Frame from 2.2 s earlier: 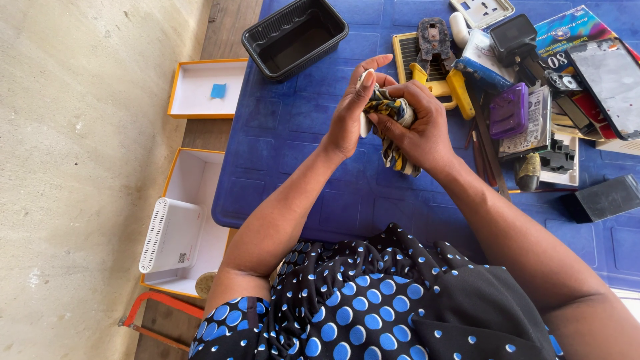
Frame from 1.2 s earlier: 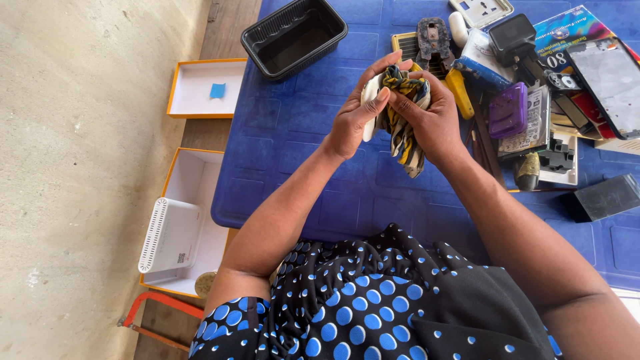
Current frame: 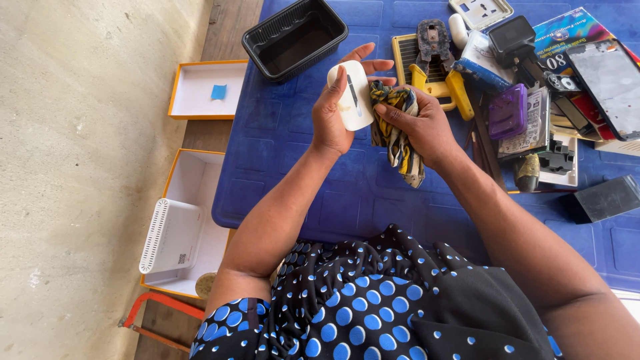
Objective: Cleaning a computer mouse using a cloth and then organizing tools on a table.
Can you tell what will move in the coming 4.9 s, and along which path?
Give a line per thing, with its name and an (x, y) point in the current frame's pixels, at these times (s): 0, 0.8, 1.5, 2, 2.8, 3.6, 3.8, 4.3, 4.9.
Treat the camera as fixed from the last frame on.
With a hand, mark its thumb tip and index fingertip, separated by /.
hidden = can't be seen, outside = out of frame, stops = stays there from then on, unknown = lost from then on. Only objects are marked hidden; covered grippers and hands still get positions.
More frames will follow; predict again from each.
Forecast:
white oval mouse-like device with black stripe: (351, 96) (340, 92) (336, 91) (337, 92) (347, 93) (351, 92) (353, 95) (358, 99) (365, 103)
yellow, black and white patterned cloth: (398, 128) (392, 134) (385, 136) (379, 137) (374, 143) (382, 136) (387, 131) (396, 121) (403, 117)
left hand: (338, 66)/(371, 45) (318, 65)/(349, 41) (311, 65)/(342, 43) (312, 65)/(341, 45) (334, 68)/(355, 49) (341, 71)/(363, 50) (345, 73)/(365, 51) (345, 72)/(379, 53) (352, 71)/(392, 57)
right hand: (381, 108)/(380, 99) (374, 113)/(376, 109) (364, 123)/(378, 111) (356, 136)/(371, 119) (355, 146)/(365, 127) (362, 130)/(376, 113) (367, 123)/(382, 110) (378, 108)/(391, 95) (388, 98)/(402, 85)

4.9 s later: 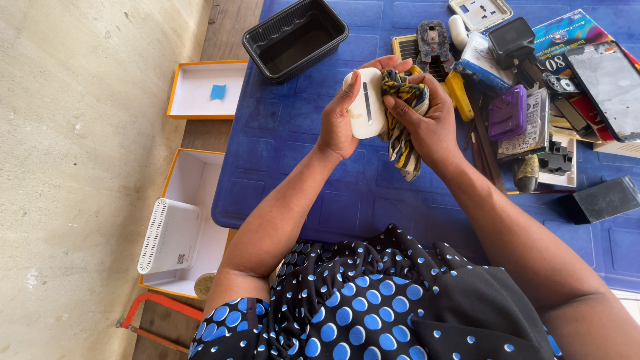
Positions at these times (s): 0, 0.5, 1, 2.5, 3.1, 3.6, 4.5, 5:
left hand: (353, 72)/(393, 57) (361, 72)/(382, 66) (357, 68)/(369, 71) (378, 82)/(392, 76) (354, 70)/(387, 57) (364, 79)/(393, 62) (353, 75)/(384, 58) (367, 82)/(387, 48)
right hand: (389, 98)/(403, 86) (394, 94)/(402, 84) (388, 101)/(402, 86) (404, 85)/(403, 82) (378, 111)/(393, 93) (378, 112)/(388, 96) (375, 120)/(389, 102) (383, 105)/(401, 90)

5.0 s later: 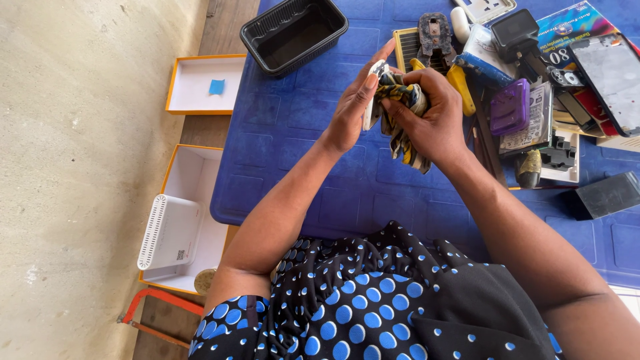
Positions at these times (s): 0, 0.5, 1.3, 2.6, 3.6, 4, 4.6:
white oval mouse-like device with black stripe: (373, 96) (375, 90) (390, 88) (352, 81) (355, 83) (367, 93) (372, 101)
yellow, black and white patterned cloth: (402, 113) (404, 107) (416, 102) (399, 123) (386, 130) (377, 131) (404, 103)
left hand: (369, 77)/(390, 43) (373, 79)/(382, 41) (389, 94)/(399, 50) (348, 63)/(358, 60) (333, 59)/(362, 46) (362, 67)/(394, 63) (364, 69)/(399, 64)
right hand: (385, 101)/(403, 86) (385, 101)/(407, 83) (406, 83)/(421, 70) (381, 110)/(391, 97) (369, 129)/(382, 108) (364, 136)/(374, 111) (392, 92)/(410, 79)

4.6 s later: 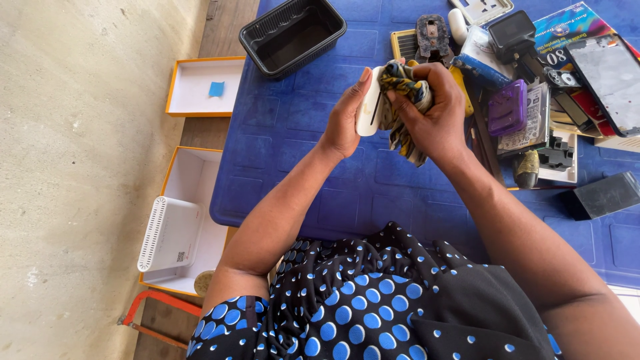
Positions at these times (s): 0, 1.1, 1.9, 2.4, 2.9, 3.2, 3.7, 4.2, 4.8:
white oval mouse-like device with black stripe: (372, 102) (358, 93) (374, 104) (374, 108) (361, 97) (349, 91) (344, 89) (350, 89) (347, 85)
yellow, black and white patterned cloth: (404, 104) (374, 134) (392, 117) (409, 105) (396, 117) (389, 124) (372, 130) (370, 127) (396, 112)
left hand: (364, 70)/(399, 65) (340, 63)/(376, 60) (362, 69)/(409, 74) (377, 83)/(399, 77) (346, 67)/(378, 55) (327, 64)/(361, 52) (317, 68)/(348, 55) (327, 64)/(348, 59) (323, 59)/(350, 54)
right hand: (392, 93)/(410, 80) (365, 148)/(365, 116) (378, 115)/(389, 91) (395, 92)/(408, 72) (381, 107)/(394, 86) (373, 119)/(383, 96) (363, 142)/(368, 109) (367, 138)/(369, 106) (380, 106)/(396, 87)

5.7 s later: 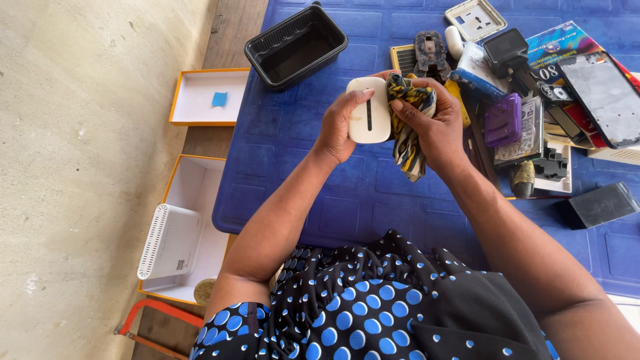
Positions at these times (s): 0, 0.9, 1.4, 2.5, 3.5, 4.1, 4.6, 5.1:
white oval mouse-like device with black stripe: (368, 110) (369, 116) (363, 108) (374, 122) (367, 115) (362, 109) (367, 112) (370, 116)
yellow, black and white patterned cloth: (409, 119) (396, 123) (386, 132) (401, 120) (396, 130) (386, 134) (386, 133) (392, 130)
left hand: (366, 90)/(390, 73) (366, 85)/(389, 78) (349, 78)/(377, 73) (377, 96)/(400, 92) (373, 91)/(382, 77) (355, 79)/(377, 72) (359, 81)/(385, 78) (363, 82)/(390, 84)
right hand: (396, 103)/(402, 87) (377, 122)/(389, 100) (372, 138)/(377, 110) (383, 111)/(395, 93) (375, 119)/(389, 101) (369, 136)/(379, 113) (369, 133)/(383, 113) (374, 124)/(384, 105)

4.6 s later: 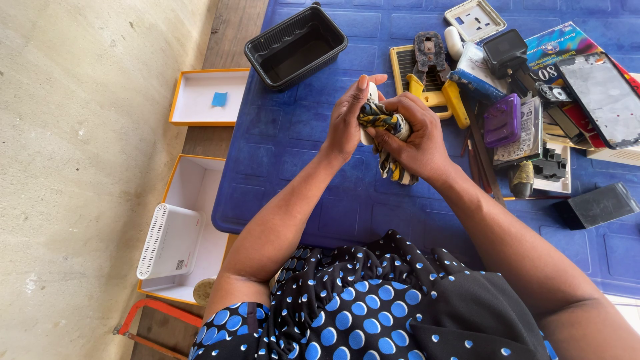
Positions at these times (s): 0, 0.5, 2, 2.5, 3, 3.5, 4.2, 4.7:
left hand: (359, 81)/(385, 78) (364, 82)/(390, 84) (371, 88)/(383, 76) (354, 81)/(372, 70) (351, 78)/(374, 71) (362, 82)/(385, 78) (371, 87)/(392, 83) (371, 89)/(387, 79)
right hand: (370, 133)/(384, 113) (375, 124)/(384, 105) (378, 117)/(392, 99) (370, 128)/(378, 113) (365, 138)/(376, 117) (369, 133)/(383, 113) (379, 113)/(393, 99) (379, 113)/(393, 99)

